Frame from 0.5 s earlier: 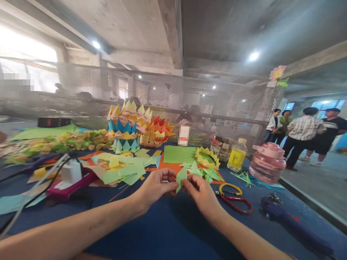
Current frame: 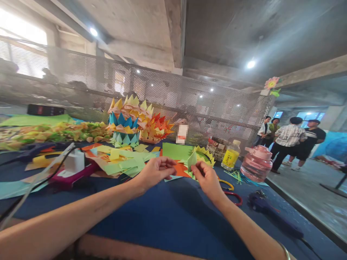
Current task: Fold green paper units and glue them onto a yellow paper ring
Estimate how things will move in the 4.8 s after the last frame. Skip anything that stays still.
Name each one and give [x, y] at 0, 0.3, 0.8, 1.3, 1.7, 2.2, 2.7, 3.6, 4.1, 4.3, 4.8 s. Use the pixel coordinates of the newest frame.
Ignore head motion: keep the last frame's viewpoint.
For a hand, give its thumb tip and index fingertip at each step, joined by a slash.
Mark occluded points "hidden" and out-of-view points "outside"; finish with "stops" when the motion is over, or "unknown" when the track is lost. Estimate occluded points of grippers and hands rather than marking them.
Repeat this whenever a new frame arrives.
folded light green paper unit: [192, 161] [191, 163] [169, 170] [161, 153] [159, 144] [165, 159] [166, 162] [165, 162] [162, 156] [162, 157] [165, 161]
yellow spiked paper ring: [203, 157] [203, 157] [203, 157] [197, 151] [169, 164] [162, 186] stops
dark blue hot glue gun: [267, 207] [267, 207] [267, 207] [267, 207] [267, 207] [267, 207] [267, 207] [299, 181] [209, 151] [201, 157] [202, 163]
left hand: [179, 172]/[176, 167] [174, 168]/[172, 165] [176, 168]/[173, 172] [168, 150]/[167, 156] [164, 142]/[164, 149] [173, 157]/[170, 165] [171, 161]/[167, 169] [169, 159]/[163, 169] [169, 153]/[155, 163] [170, 153]/[158, 162] [172, 158]/[170, 164]
right hand: [190, 166]/[194, 172] [189, 167]/[193, 172] [196, 162]/[197, 159] [198, 156]/[199, 152] [181, 176]/[179, 180] [235, 204]/[226, 195] [271, 215]/[272, 210] [282, 182]/[277, 186] [201, 158]/[199, 162] [196, 165]/[193, 167] [198, 170]/[195, 175]

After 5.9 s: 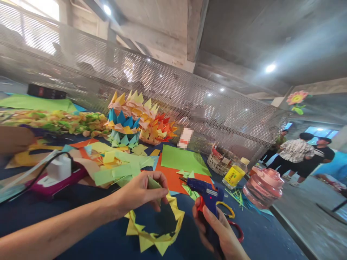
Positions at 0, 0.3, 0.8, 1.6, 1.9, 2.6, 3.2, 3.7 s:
folded light green paper unit: [155, 186] [158, 192] [160, 195] hidden hidden [200, 250] [162, 183] [163, 193]
dark blue hot glue gun: [207, 194] [202, 197] [203, 199] [240, 185] [243, 187] [229, 195] [217, 195] [210, 194]
left hand: [172, 193]/[166, 192] [173, 192]/[171, 192] [170, 195]/[170, 196] [196, 217]/[195, 209] [205, 229]/[202, 220] outside [172, 170]/[173, 183] [176, 180]/[173, 194]
right hand: [204, 206]/[196, 204] [197, 213]/[190, 210] [198, 215]/[190, 212] [229, 189]/[221, 188] [230, 190]/[222, 191] [219, 199]/[211, 196] [208, 206]/[202, 203] [201, 205]/[197, 209]

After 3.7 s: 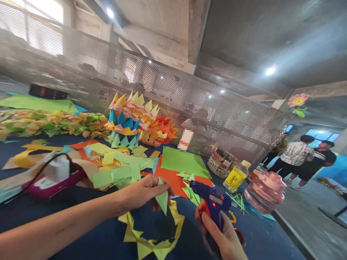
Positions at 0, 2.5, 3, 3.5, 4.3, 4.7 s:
folded light green paper unit: [162, 196] hidden hidden [162, 196] [161, 190] [160, 186]
dark blue hot glue gun: [211, 199] [199, 222] [198, 221] [198, 221] [198, 220] [196, 218]
right hand: [201, 210]/[198, 213] [189, 238]/[191, 228] [189, 237]/[189, 227] [189, 237]/[191, 229] [190, 235]/[191, 228] [190, 234]/[191, 225]

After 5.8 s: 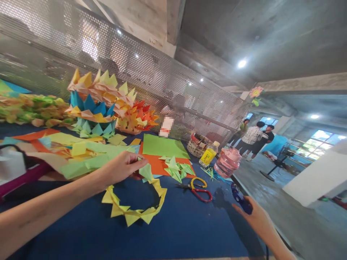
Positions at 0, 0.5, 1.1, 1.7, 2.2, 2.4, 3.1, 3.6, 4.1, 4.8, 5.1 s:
folded light green paper unit: [146, 171] [147, 173] [145, 176] [147, 187] [151, 194] [152, 196] [152, 198] [152, 199] [150, 206] [152, 205] [158, 193]
yellow spiked paper ring: [134, 198] [134, 198] [134, 198] [142, 185] [143, 184] [143, 184] [150, 182] [151, 183] [151, 184] [152, 182] [151, 181]
dark blue hot glue gun: [240, 198] [235, 206] stops
left hand: [154, 164]/[148, 170] [154, 165]/[149, 171] [156, 168]/[148, 177] [153, 179]/[145, 192] [152, 196]/[153, 204] [153, 197]/[151, 207] [152, 196]/[152, 205] [156, 197]/[156, 203] [144, 213]/[162, 202] [146, 209]/[170, 194] [153, 200]/[156, 199]
right hand: [233, 202]/[239, 200] [233, 211]/[237, 206] [162, 221]/[160, 198] [158, 211]/[153, 219] unknown

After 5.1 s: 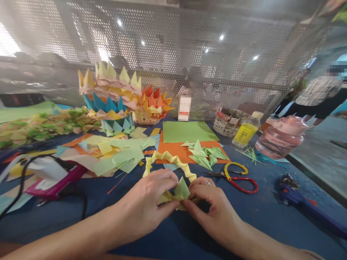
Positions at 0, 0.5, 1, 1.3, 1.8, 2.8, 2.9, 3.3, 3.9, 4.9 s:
folded light green paper unit: [182, 190] [180, 195] [181, 199] [180, 197] [180, 199] [159, 176] [157, 175] [150, 167] [155, 158] [156, 154]
yellow spiked paper ring: [169, 178] [172, 176] [169, 177] [169, 176] [169, 177] [160, 144] [161, 145] [173, 143] [169, 153] [171, 151]
left hand: [177, 198]/[180, 198] [179, 196]/[172, 206] [180, 200]/[172, 210] [178, 200]/[174, 206] [177, 201]/[171, 208] [163, 161]/[166, 166] [159, 157]/[164, 165] [152, 153]/[161, 162] [150, 153]/[162, 150] [159, 162]/[158, 156]
right hand: [183, 200]/[189, 211] [182, 202]/[185, 211] [181, 205]/[184, 212] [181, 202]/[184, 207] [179, 205]/[184, 212] [197, 182]/[195, 167] [196, 183]/[193, 170] [195, 189]/[189, 178] [194, 191]/[187, 182] [193, 193]/[186, 186]

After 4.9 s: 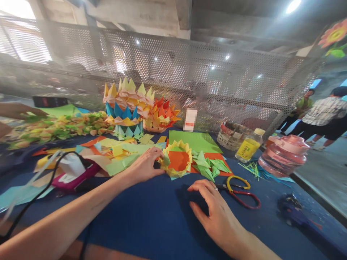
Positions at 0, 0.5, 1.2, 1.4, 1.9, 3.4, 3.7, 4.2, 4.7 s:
folded light green paper unit: [164, 160] [162, 154] [159, 152] stops
yellow spiked paper ring: [177, 159] [171, 152] stops
folded light green paper unit: hidden hidden hidden hidden [195, 169] [185, 187] [184, 183] [181, 187] [176, 187]
folded light green paper unit: hidden hidden hidden [203, 173] [195, 192] stops
left hand: [164, 169]/[164, 163] [164, 162]/[158, 159] [164, 154]/[166, 148] [174, 176]/[181, 177] [176, 182]/[181, 187] [183, 190]/[184, 192] [185, 189]/[187, 190] [185, 183]/[188, 190] [180, 177]/[182, 183]
right hand: [196, 202]/[189, 194] [196, 199]/[190, 195] [211, 174]/[209, 171] [210, 168]/[206, 163] [206, 169]/[202, 171] [189, 193]/[188, 190] [189, 194]/[190, 204] [188, 199]/[191, 206] [277, 217]/[268, 205]

